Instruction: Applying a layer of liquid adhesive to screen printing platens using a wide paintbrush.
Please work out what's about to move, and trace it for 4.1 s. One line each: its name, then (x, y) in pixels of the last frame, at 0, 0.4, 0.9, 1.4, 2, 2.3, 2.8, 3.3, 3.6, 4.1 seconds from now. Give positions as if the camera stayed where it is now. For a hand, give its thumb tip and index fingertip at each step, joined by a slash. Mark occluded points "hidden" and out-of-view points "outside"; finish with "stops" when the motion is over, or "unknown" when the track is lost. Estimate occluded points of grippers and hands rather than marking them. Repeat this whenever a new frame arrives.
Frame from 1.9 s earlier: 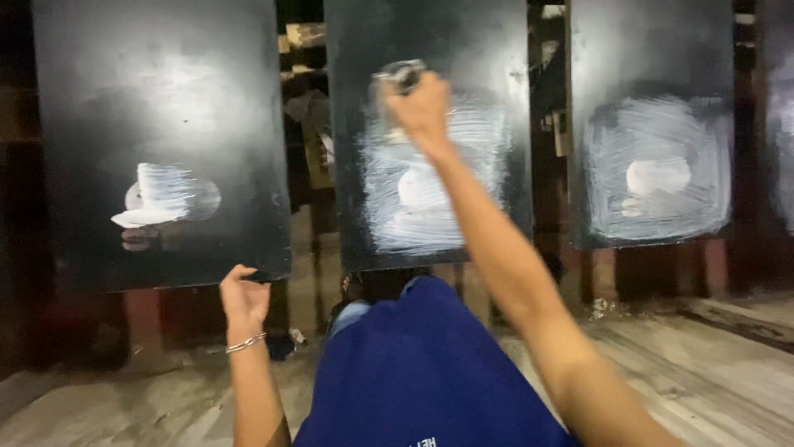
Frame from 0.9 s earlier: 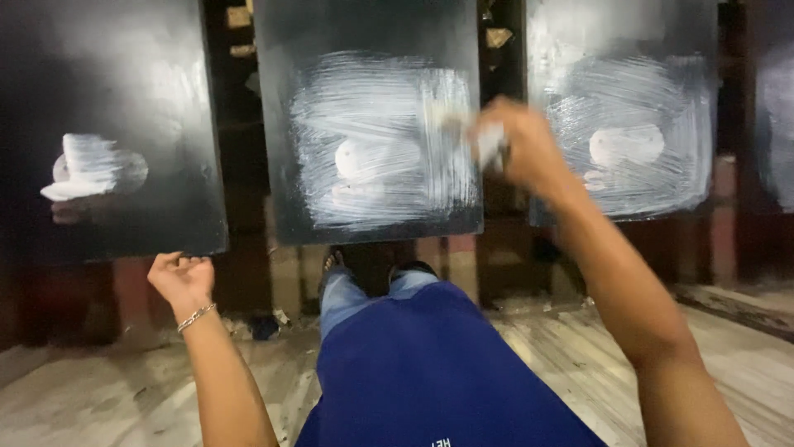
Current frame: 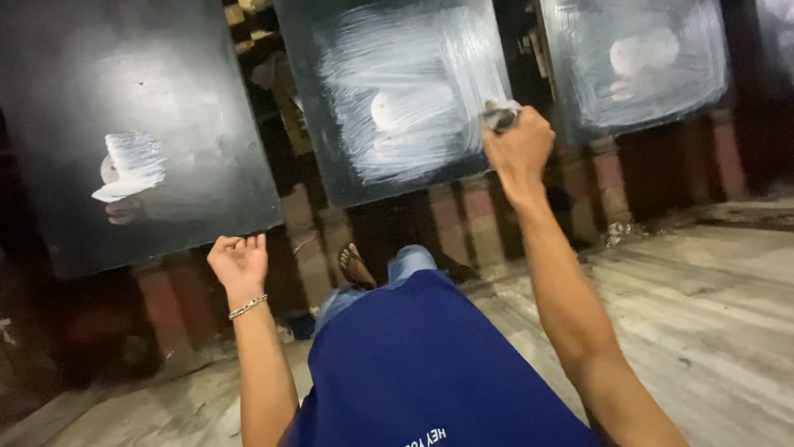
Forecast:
wide paintbrush: (499, 118) (389, 161) (328, 116) (355, 166) (358, 144) (408, 148) (360, 95) (379, 1) (134, 88) (125, 177)
left hand: (239, 243)/(233, 245) (238, 242)/(235, 246) (242, 242)/(232, 250) (247, 241)/(242, 247) (246, 243)/(235, 253) (247, 243)/(235, 252) (243, 243)/(236, 251) (214, 259)/(200, 269) (68, 303)/(79, 298) outside
right hand: (493, 121)/(508, 126) (390, 152)/(403, 155) (327, 107)/(333, 107) (379, 190)/(358, 180) (385, 169)/(366, 160) (411, 150)/(412, 146) (337, 107)/(356, 119) outside/(395, 3) (119, 80)/(141, 89) (126, 179)/(133, 179)

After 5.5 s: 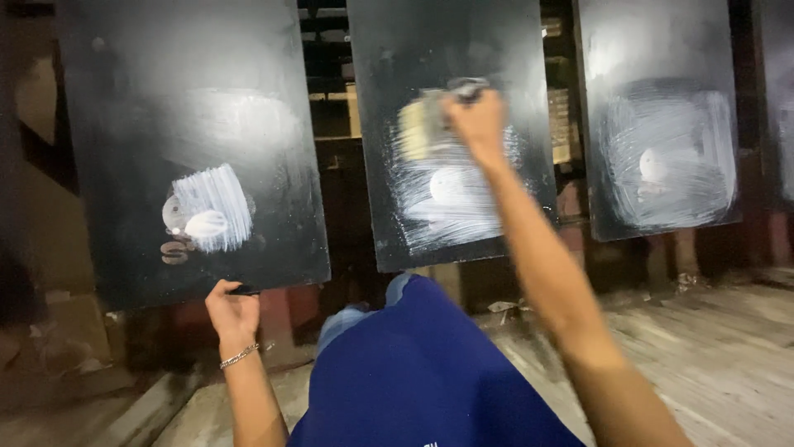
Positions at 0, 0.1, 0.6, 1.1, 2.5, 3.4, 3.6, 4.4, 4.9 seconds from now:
wide paintbrush: (437, 115) (511, 108) (478, 112) (537, 154) (459, 252) (395, 153) (424, 255) (433, 169) (349, 114)
left hand: (241, 285)/(228, 290) (239, 286)/(228, 285) (243, 285)/(230, 290) (251, 287)/(241, 303) (270, 299)/(264, 299) (253, 305)/(242, 318) (257, 302)/(244, 309) (253, 306)/(242, 310) (250, 312)/(229, 301)
right hand: (450, 106)/(444, 109) (523, 91)/(532, 92) (499, 98)/(507, 93) (567, 189)/(547, 179) (462, 246)/(465, 245) (419, 165)/(403, 154) (444, 278)/(430, 269) (436, 159)/(439, 156) (364, 99)/(363, 106)

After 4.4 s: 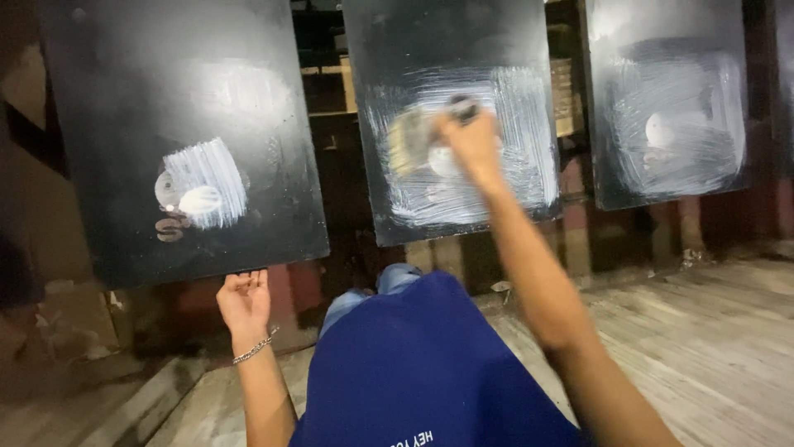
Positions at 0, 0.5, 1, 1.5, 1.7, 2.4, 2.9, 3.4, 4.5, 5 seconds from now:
wide paintbrush: (426, 133) (334, 72) (153, 128) (212, 198) (80, 254) (230, 154) (251, 107) (223, 120) (220, 229) (234, 117)
left hand: (249, 284)/(237, 288) (245, 289)/(225, 280) outside outside outside outside outside outside outside outside
right hand: (429, 122)/(432, 119) (349, 55)/(349, 64) (159, 147)/(146, 129) (206, 205)/(216, 196) (86, 261)/(76, 252) (219, 135)/(251, 146) (245, 79)/(274, 81) (217, 96)/(238, 95) (221, 219)/(235, 210) (265, 140)/(238, 129)

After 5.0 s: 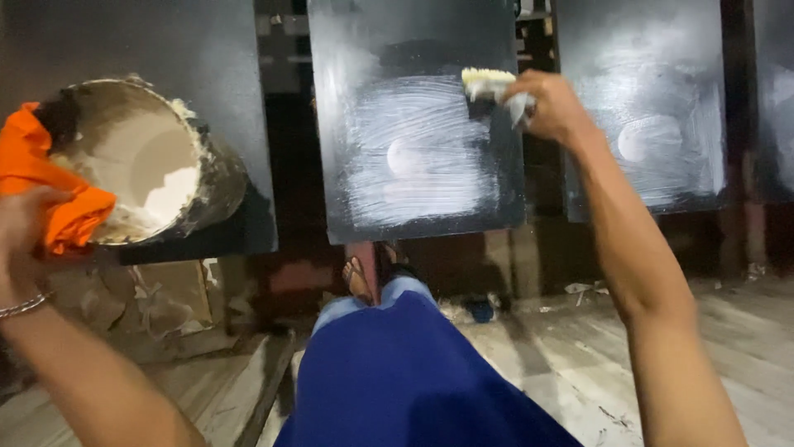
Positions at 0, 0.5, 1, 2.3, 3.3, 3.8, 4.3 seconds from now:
wide paintbrush: (498, 91) (515, 87) (495, 237) (356, 62) (342, 160) (319, 102) (372, 202)
right hand: (523, 112)/(499, 101) (524, 99)/(524, 96) (513, 253)/(505, 247) (350, 58)/(361, 57) (364, 175)/(346, 173) (338, 112)/(336, 104) (383, 199)/(382, 196)

